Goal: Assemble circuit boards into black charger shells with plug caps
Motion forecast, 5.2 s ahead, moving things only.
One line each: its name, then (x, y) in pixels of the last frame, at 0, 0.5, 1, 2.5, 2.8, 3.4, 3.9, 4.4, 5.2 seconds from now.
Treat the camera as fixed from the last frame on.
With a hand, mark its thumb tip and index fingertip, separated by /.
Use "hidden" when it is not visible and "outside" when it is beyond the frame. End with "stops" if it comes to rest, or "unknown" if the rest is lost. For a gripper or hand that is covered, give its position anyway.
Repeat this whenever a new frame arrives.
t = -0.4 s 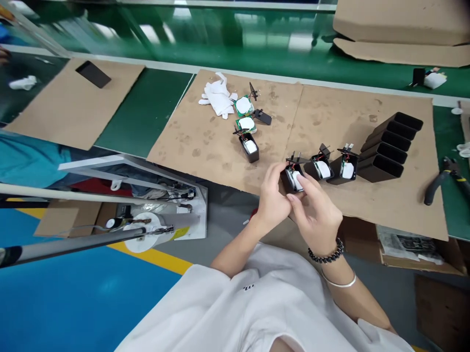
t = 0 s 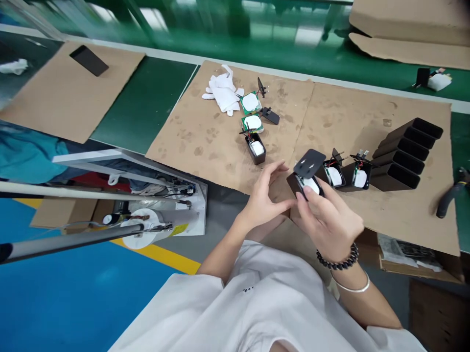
black charger shell: (303, 186) (299, 183) (334, 195) (415, 200) (427, 204) stops
green circuit board with white pad and plug cap: (311, 185) (304, 184) hidden (423, 200) (427, 200) stops
black charger shell with board inside: (332, 175) (332, 175) (332, 175) (332, 175) (332, 175) (332, 175) (358, 170) (328, 164) (280, 155)
black charger shell with board inside: (358, 176) (358, 176) (358, 176) (358, 176) (358, 176) (358, 176) (374, 170) (289, 131) (293, 140)
green circuit board with white pad and plug cap: (438, 81) (438, 81) (438, 81) (351, 65) (333, 145) (351, 213) (344, 214) (344, 211) (386, 243)
left hand: (294, 196)/(286, 164) (275, 182)/(273, 165) (277, 183)/(276, 170) (373, 67)/(365, 60) (371, 168)/(397, 124) (349, 204)/(338, 145) (372, 184)/(382, 143) (294, 140)/(295, 114) (378, 182)/(380, 183)
right hand: (296, 191)/(296, 185) (298, 194)/(297, 193) (359, 197)/(328, 194) (397, 205)/(432, 200) (398, 235)/outside (375, 242)/(375, 226) (362, 238)/(366, 226) (371, 235)/(375, 222) (466, 275)/(451, 239)

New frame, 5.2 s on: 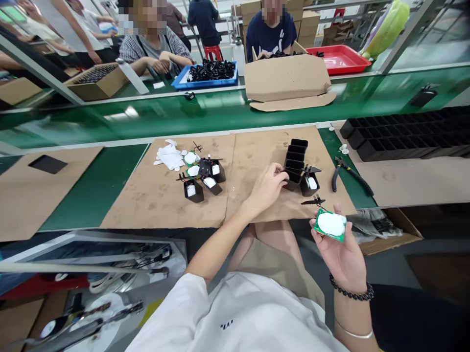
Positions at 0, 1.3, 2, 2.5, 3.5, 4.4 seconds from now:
green circuit board with white pad and plug cap: (330, 225) (302, 221) (309, 245) (307, 238) (293, 240) (294, 241)
black charger shell: (292, 178) (261, 197) (277, 218) (279, 224) (278, 217) (280, 215)
left hand: (283, 181)/(287, 182) (265, 204)/(258, 195) (275, 224)/(271, 217) (284, 231)/(276, 222) (286, 236)/(274, 215) (282, 230)/(273, 212)
right hand: (344, 222)/(330, 202) (314, 220)/(309, 212) (295, 269)/(341, 264) (273, 265)/(303, 233) (280, 255)/(310, 255) (280, 254)/(304, 264)

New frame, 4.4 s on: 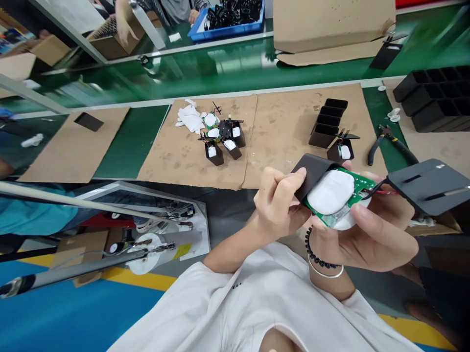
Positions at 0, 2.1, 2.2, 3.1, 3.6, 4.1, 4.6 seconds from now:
green circuit board with white pad and plug cap: (335, 195) (313, 185) (310, 180) (325, 191) (326, 195) (328, 200) (327, 199)
black charger shell: (311, 175) (298, 172) (297, 171) (302, 173) (305, 177) stops
left hand: (311, 190)/(303, 171) (307, 195)/(297, 172) (305, 187)/(296, 171) (298, 179)/(298, 174) (309, 193)/(301, 177) (317, 202)/(304, 177) (316, 201)/(304, 178)
right hand: (310, 210)/(356, 212) (296, 196)/(324, 185) (300, 193)/(320, 178) (305, 202)/(328, 201) (306, 205)/(336, 206) (314, 212)/(347, 210) (311, 209)/(338, 206)

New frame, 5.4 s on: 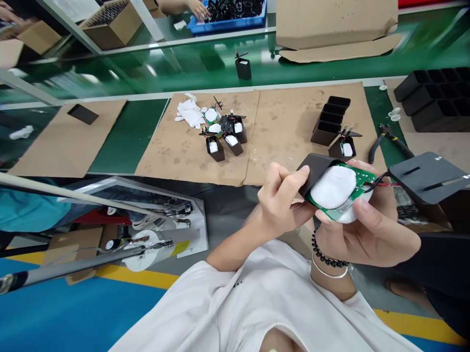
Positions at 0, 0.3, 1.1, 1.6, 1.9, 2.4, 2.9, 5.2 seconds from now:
green circuit board with white pad and plug cap: (337, 190) (329, 185) (302, 158) (307, 157) (307, 162) (330, 160) hidden hidden
black charger shell: (314, 172) (309, 170) (296, 157) (298, 153) (299, 157) (311, 152) (315, 156) (278, 155)
black and yellow cutting pliers: (386, 137) (386, 137) (386, 137) (386, 137) (386, 137) (386, 137) (386, 137) (402, 135)
left hand: (319, 191)/(317, 170) (318, 188)/(309, 170) (293, 174)/(289, 171) (276, 168)/(282, 169) (275, 168)/(282, 167) (276, 168)/(282, 168) (276, 168)/(280, 169) (281, 166)/(275, 151)
right hand: (312, 204)/(360, 195) (312, 199)/(348, 192) (304, 163)/(292, 153) (300, 161)/(296, 149) (301, 164)/(298, 156) (306, 164)/(305, 154) (328, 157)/(306, 155) (395, 142)/(406, 145)

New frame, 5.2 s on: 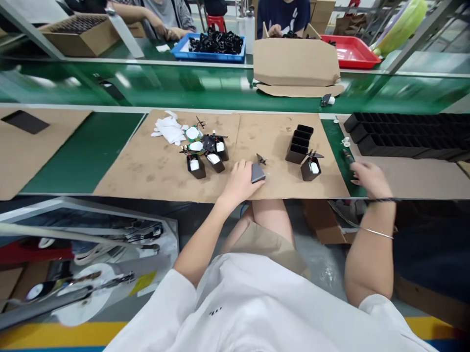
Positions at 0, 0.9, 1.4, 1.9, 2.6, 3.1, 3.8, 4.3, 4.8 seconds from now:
green circuit board with white pad and plug cap: hidden (273, 194) (295, 196) (317, 197) (244, 147) stops
black charger shell: (257, 173) (259, 195) (260, 208) (152, 194) (239, 180) (242, 182) (243, 180) (242, 181) (247, 192)
black and yellow cutting pliers: (350, 159) (300, 217) (289, 220) (349, 224) (273, 172) (264, 130) stops
green circuit board with white pad and plug cap: (328, 101) (328, 101) (328, 101) (328, 101) (328, 101) (328, 101) (248, 94) (250, 84) (345, 147)
left hand: (260, 183)/(255, 169) (274, 207)/(274, 178) (259, 214)/(266, 198) (167, 199)/(149, 194) (252, 182)/(241, 173) (249, 179)/(240, 170) (248, 179)/(241, 170) (249, 181)/(240, 170) (262, 199)/(251, 180)
right hand: (346, 164)/(353, 166) (309, 240)/(296, 215) (281, 235)/(288, 237) (334, 239)/(337, 245) (260, 169)/(262, 176) (256, 119)/(261, 111) (246, 103)/(251, 91) (256, 71)/(247, 89) (337, 128)/(313, 119)

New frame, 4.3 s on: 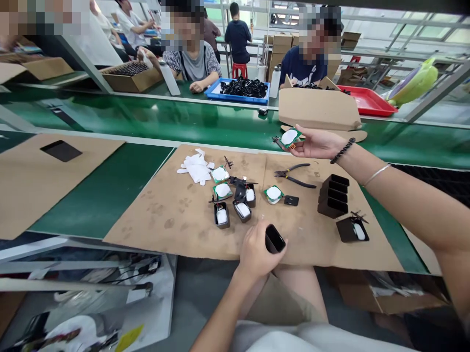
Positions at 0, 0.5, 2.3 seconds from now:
black charger shell: (274, 240) (289, 268) outside
green circuit board with white pad and plug cap: (290, 138) (433, 242) hidden
left hand: (281, 238)/(272, 226) (309, 282)/(293, 250) outside/(385, 330)
right hand: (295, 125)/(283, 138) (441, 231)/(387, 200) unknown

